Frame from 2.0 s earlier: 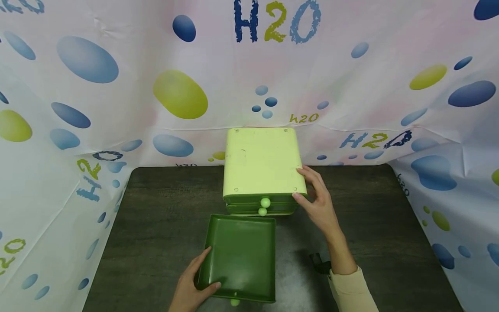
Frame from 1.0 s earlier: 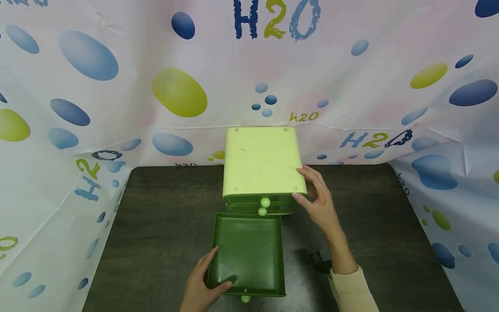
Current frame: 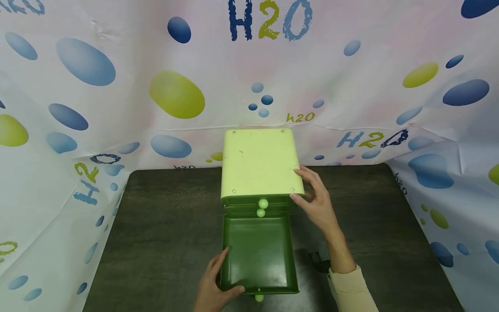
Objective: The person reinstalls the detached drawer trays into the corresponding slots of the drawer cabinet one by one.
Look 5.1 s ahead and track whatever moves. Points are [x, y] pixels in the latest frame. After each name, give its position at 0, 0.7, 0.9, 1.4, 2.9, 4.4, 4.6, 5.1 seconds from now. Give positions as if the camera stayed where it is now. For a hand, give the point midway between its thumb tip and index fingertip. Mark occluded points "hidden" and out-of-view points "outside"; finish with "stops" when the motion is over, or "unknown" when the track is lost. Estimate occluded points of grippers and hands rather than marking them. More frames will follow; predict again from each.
dark green drawer tray with round knob: [258, 255] [262, 254] [263, 253] [265, 251] [265, 242] stops
left hand: [234, 263] [238, 262] [240, 260] [240, 259] [242, 246] stops

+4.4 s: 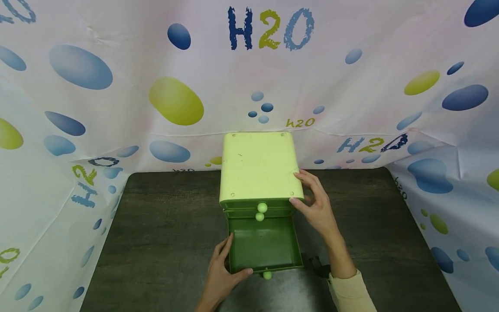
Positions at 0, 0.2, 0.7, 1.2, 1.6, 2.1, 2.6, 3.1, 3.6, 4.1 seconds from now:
dark green drawer tray with round knob: [264, 244] [264, 242] [264, 242] [264, 242] [263, 240] [263, 238] [262, 233] [261, 232] [261, 228] [259, 225]
left hand: [241, 248] [241, 247] [241, 247] [241, 249] [240, 244] [238, 241] [237, 237] [234, 233] [233, 223] [232, 217]

